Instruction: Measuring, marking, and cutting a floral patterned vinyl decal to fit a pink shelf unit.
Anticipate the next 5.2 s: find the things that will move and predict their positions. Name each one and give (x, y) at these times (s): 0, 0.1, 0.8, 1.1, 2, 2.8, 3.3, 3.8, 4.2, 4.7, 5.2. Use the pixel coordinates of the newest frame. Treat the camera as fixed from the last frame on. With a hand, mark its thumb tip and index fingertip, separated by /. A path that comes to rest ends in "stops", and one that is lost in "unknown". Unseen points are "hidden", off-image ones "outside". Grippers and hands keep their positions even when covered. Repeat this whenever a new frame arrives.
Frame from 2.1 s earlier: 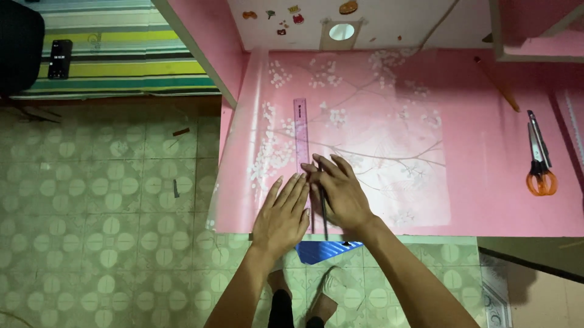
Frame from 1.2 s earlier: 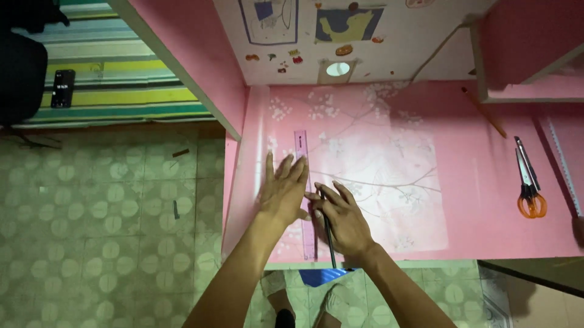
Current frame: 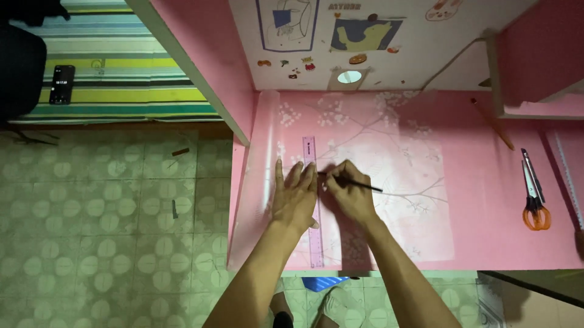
translucent pink ruler: (313, 202) (313, 201) (313, 202) (313, 203) (313, 204) (319, 252) (314, 195) stops
floral vinyl decal sheet: (347, 177) (347, 177) (347, 177) (347, 177) (347, 177) (345, 239) (344, 231) stops
black pencil: (351, 181) (350, 173) (354, 203) (347, 152) (354, 185) (347, 266) (344, 197) (340, 206) stops
left hand: (318, 227)/(314, 172) (318, 227)/(314, 174) (318, 229)/(315, 171) (318, 228)/(314, 171) (318, 228)/(314, 171) (325, 257)/(320, 220) (318, 192)/(314, 163) (315, 187)/(315, 162) stops
right hand: (327, 178)/(329, 176) (325, 168)/(327, 167) (330, 201)/(332, 200) (324, 148)/(330, 150) (340, 175)/(337, 171) (341, 261)/(337, 246) (332, 193)/(338, 176) (313, 219)/(329, 187) stops

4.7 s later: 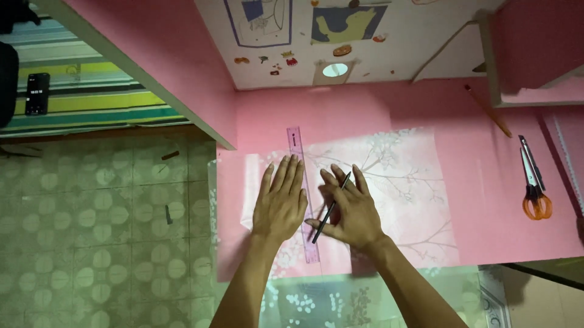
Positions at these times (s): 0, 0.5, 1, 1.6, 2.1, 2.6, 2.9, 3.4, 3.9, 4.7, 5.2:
black pencil: (331, 208) (332, 208) (331, 208) (332, 208) (332, 208) (332, 208) (331, 208) (331, 208) (330, 208) (339, 206) (349, 201)
right hand: (303, 224)/(318, 190) (304, 224)/(319, 190) (303, 223)/(319, 190) (303, 223)/(320, 191) (303, 222)/(319, 190) (303, 222)/(320, 190) (304, 221)/(319, 189) (304, 221)/(320, 190) (303, 221)/(319, 189) (317, 201)/(321, 184) (326, 194)/(316, 189)

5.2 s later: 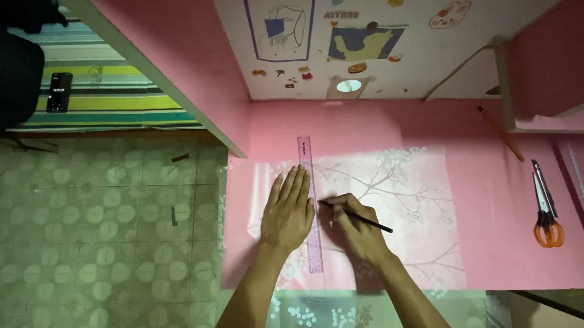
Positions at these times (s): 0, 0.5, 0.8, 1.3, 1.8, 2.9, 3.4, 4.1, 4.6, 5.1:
translucent pink ruler: (310, 204) (310, 204) (310, 204) (309, 204) (309, 204) (308, 204) (308, 207) (295, 201) (289, 228) (305, 221)
floral vinyl decal sheet: (340, 245) (340, 245) (340, 245) (340, 245) (340, 245) (340, 245) (340, 245) (340, 245) (341, 247) (349, 236)
black pencil: (356, 216) (346, 203) (338, 160) (341, 198) (359, 221) (333, 183) (321, 162) (399, 202) (405, 198) (420, 187)
left hand: (312, 199)/(308, 173) (311, 200)/(308, 173) (312, 200)/(308, 175) (310, 202)/(307, 173) (311, 200)/(308, 172) (310, 199)/(306, 173) (310, 201)/(305, 175) (296, 197)/(301, 180) (304, 237)/(301, 209) (321, 227)/(316, 197)
right hand: (333, 207)/(324, 201) (326, 199)/(321, 199) (318, 161)/(318, 164) (319, 191)/(319, 191) (336, 214)/(329, 214) (336, 211)/(327, 207) (320, 176)/(325, 167) (400, 216)/(405, 211) (407, 211)/(412, 205) (421, 201)/(427, 197)

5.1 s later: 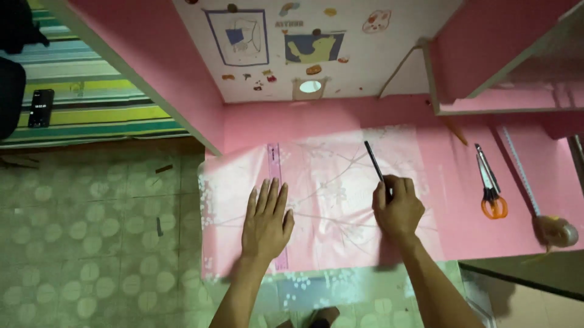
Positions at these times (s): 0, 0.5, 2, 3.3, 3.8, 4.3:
translucent pink ruler: (277, 207) (280, 206) (303, 179) (313, 170) (317, 168) (318, 167)
floral vinyl decal sheet: (319, 219) (321, 222) (324, 206) (339, 183) stops
black pencil: (378, 170) (401, 179) (441, 151) stops
slim metal utility knife: (489, 169) (489, 169) (378, 202) (373, 171) (381, 167) (381, 166)
left hand: (292, 211)/(287, 185) (296, 217)/(289, 187) (306, 182)/(302, 156) (316, 172)/(314, 149) (319, 170)/(317, 147) (320, 169)/(318, 146)
right hand: (380, 184)/(386, 180) (408, 195)/(407, 191) (372, 209)/(371, 198) (359, 178)/(367, 163) (364, 177)/(376, 160) (364, 175)/(376, 160)

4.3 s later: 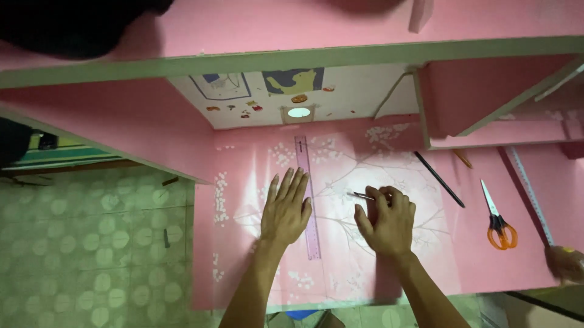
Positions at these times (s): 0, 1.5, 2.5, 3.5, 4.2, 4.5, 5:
slim metal utility knife: (372, 199) (372, 198) (372, 198) (372, 198) (373, 197) (373, 198) (335, 238)
right hand: (355, 207)/(369, 189) (354, 206)/(368, 191) (355, 205)/(368, 190) (355, 206)/(369, 190) (355, 205)/(368, 190) (355, 205)/(368, 190) (312, 252)/(328, 228)

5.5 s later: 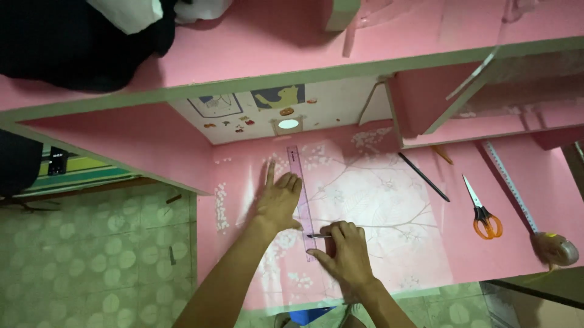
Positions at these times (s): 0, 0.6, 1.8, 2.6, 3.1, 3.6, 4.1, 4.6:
left hand: (302, 232)/(297, 178) (308, 239)/(299, 184) (304, 241)/(298, 183) (305, 240)/(297, 191) stops

